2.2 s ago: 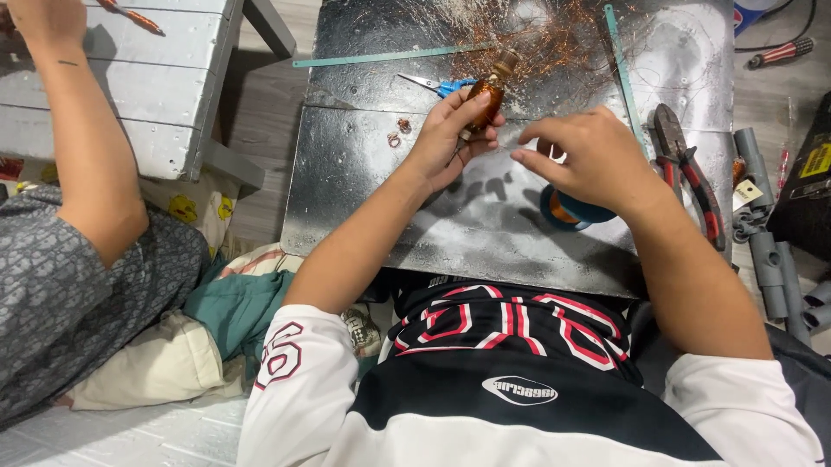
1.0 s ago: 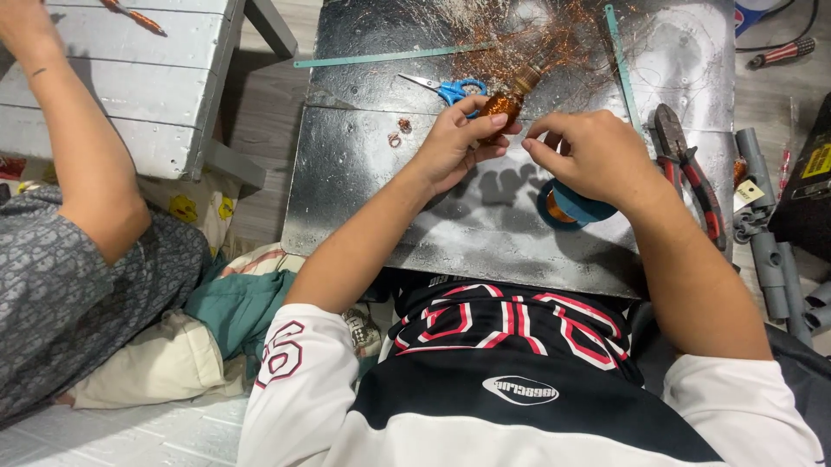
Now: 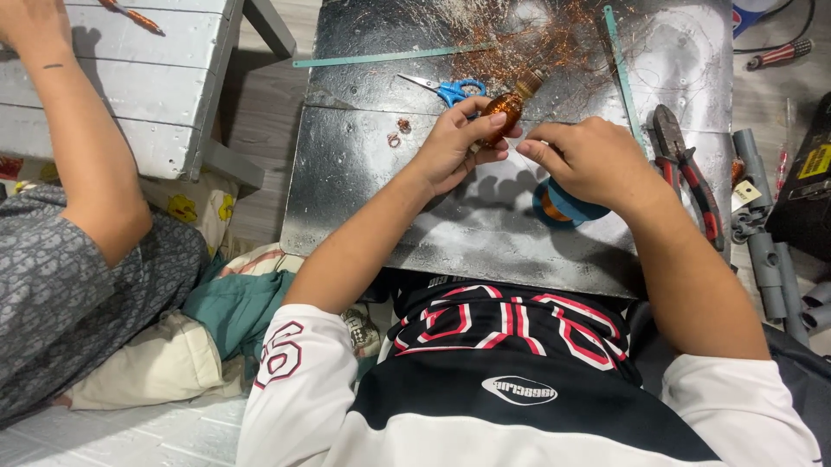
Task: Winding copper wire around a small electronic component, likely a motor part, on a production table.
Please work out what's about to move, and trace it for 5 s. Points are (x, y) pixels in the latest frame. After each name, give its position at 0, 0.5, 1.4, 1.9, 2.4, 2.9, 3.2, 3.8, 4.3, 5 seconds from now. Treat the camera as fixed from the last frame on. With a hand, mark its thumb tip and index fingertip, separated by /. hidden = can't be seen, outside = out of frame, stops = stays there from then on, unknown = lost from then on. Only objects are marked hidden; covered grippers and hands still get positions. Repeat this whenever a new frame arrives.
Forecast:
copper-wound motor armature: (503, 115) (493, 109) (490, 106) (495, 111) (505, 128) (512, 130) stops
left hand: (503, 114)/(502, 111) (489, 96)/(490, 101) (491, 100)/(486, 104) (500, 111)/(501, 105) (492, 115)/(501, 122) (509, 142)/(517, 128) (504, 125)/(513, 123) (509, 146)/(505, 134) (507, 140)/(511, 132) (508, 134)/(508, 125)
right hand: (528, 140)/(536, 146) (555, 111)/(571, 130) (527, 149)/(523, 136) (527, 149)/(531, 119) (518, 154)/(564, 57) (516, 159)/(551, 90) (515, 155)/(555, 88) (520, 155)/(551, 89) stops

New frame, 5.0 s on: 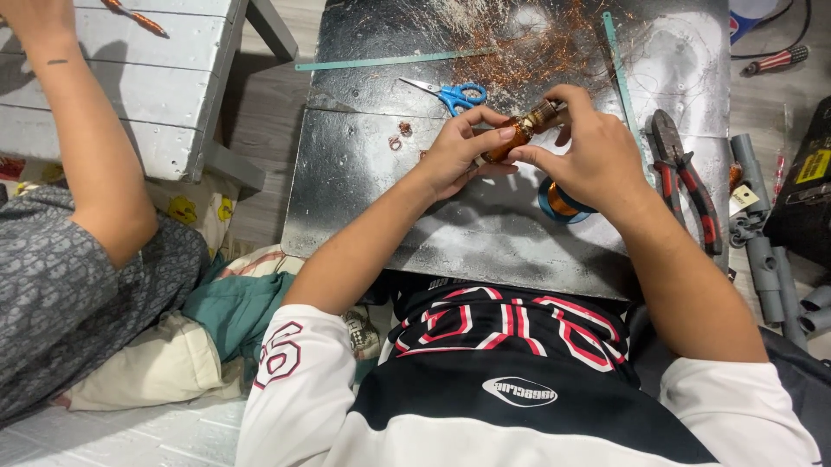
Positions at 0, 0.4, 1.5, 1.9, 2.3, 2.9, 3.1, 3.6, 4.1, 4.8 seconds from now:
copper-wound motor armature: (510, 137) (513, 135) (508, 138) (513, 141) (514, 142) (505, 135) (505, 137) (491, 126) (499, 122) (501, 124)
left hand: (508, 135)/(508, 127) (513, 142)/(508, 134) (512, 128)/(514, 133) (517, 130)/(516, 137) (516, 130)/(517, 136) (517, 134)/(509, 130) (518, 127)/(512, 130) (493, 105)/(490, 118) (509, 116)/(502, 117) (498, 107)/(494, 118)
right hand: (514, 156)/(548, 96) (517, 152)/(549, 95) (529, 143)/(542, 93) (527, 151)/(546, 100) (527, 151)/(545, 100) (521, 147)/(524, 105) (520, 144)/(526, 106) (557, 128)/(572, 99) (531, 154)/(528, 146) (530, 144)/(544, 141)

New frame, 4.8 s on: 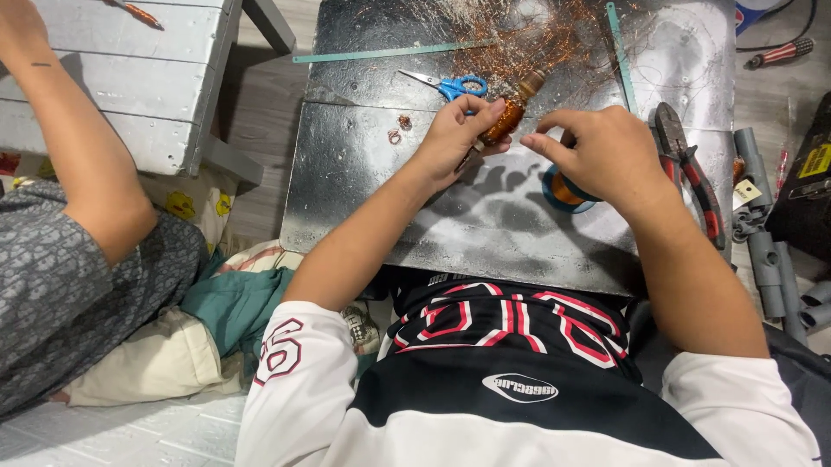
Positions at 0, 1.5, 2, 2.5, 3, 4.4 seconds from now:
left hand: (499, 100)/(495, 112) (499, 99)/(496, 108) (494, 97)/(501, 107) (499, 98)/(492, 107) (492, 97)/(498, 94) (507, 107)/(506, 121)
right hand: (532, 138)/(546, 135) (526, 150)/(533, 146) (525, 154)/(545, 149) (535, 116)/(563, 128) (529, 130)/(549, 129) (517, 146)/(534, 138)

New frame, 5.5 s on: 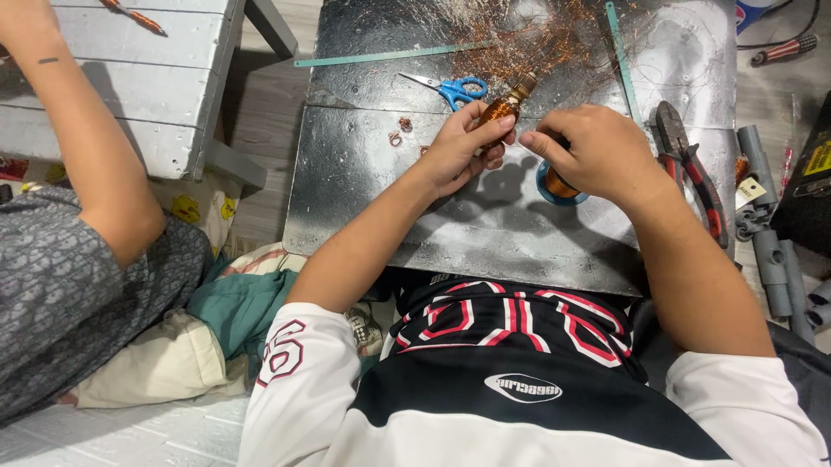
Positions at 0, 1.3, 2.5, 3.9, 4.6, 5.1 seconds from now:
left hand: (508, 115)/(497, 120) (500, 102)/(505, 104) (488, 93)/(502, 104) (505, 115)/(504, 113) (501, 106)/(502, 110) (504, 114)/(489, 115)
right hand: (526, 132)/(545, 139) (554, 106)/(580, 121) (541, 119)/(556, 132) (523, 143)/(534, 136) (541, 113)/(553, 138) (561, 98)/(582, 115)

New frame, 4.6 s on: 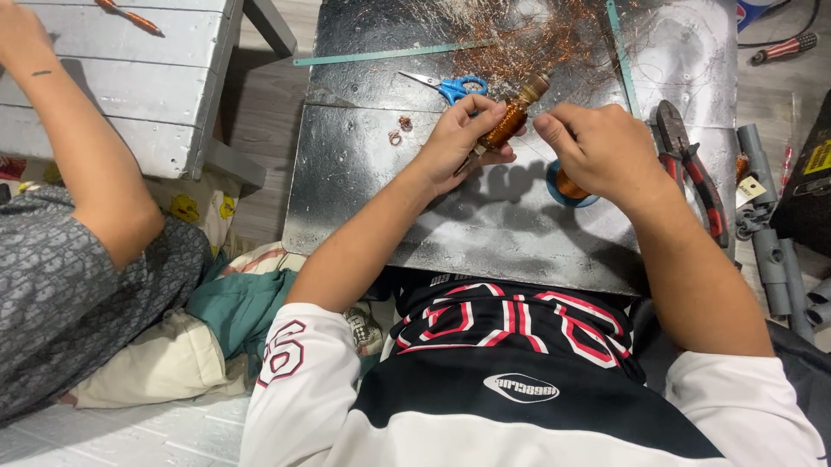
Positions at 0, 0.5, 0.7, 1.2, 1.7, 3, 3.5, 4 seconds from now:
copper-wound motor armature: (505, 123) (499, 115) (496, 116) (494, 115) (489, 115) stops
left hand: (501, 106)/(503, 110) (505, 114)/(490, 115) (503, 116)/(499, 112) (501, 112)/(487, 113) (498, 108)/(482, 110) stops
right hand: (542, 113)/(553, 139) (561, 99)/(583, 115) (541, 114)/(558, 120) (547, 113)/(558, 134) (561, 103)/(584, 115) (533, 138)/(529, 128) (529, 140)/(524, 117) (532, 133)/(528, 123)

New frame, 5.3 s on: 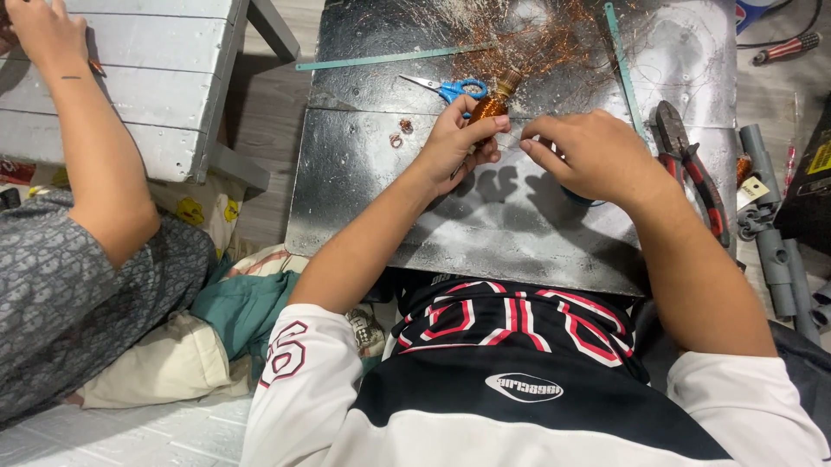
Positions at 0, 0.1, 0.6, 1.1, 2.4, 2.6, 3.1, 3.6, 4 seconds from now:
copper-wound motor armature: (487, 115) (487, 114) (490, 113) (491, 113) (491, 111) (492, 112) (500, 119) (509, 117) (506, 114)
blue spool of copper wire: (584, 189) (584, 190) (586, 188) (588, 189) (591, 187) (593, 186) stops
left hand: (504, 117)/(482, 113) (504, 117)/(481, 112) (506, 114)/(484, 111) (507, 115)/(485, 113) (507, 121)/(484, 114) (508, 116)/(488, 112) (508, 116)/(510, 112) (508, 105)/(501, 114) (510, 111)/(497, 113)
right hand: (531, 144)/(529, 138) (532, 143)/(530, 137) (533, 143)/(533, 138) (535, 144)/(534, 140) (546, 111)/(566, 141) (555, 98)/(569, 135) (547, 118)/(556, 122) (543, 141)/(533, 125) (544, 139)/(535, 125)

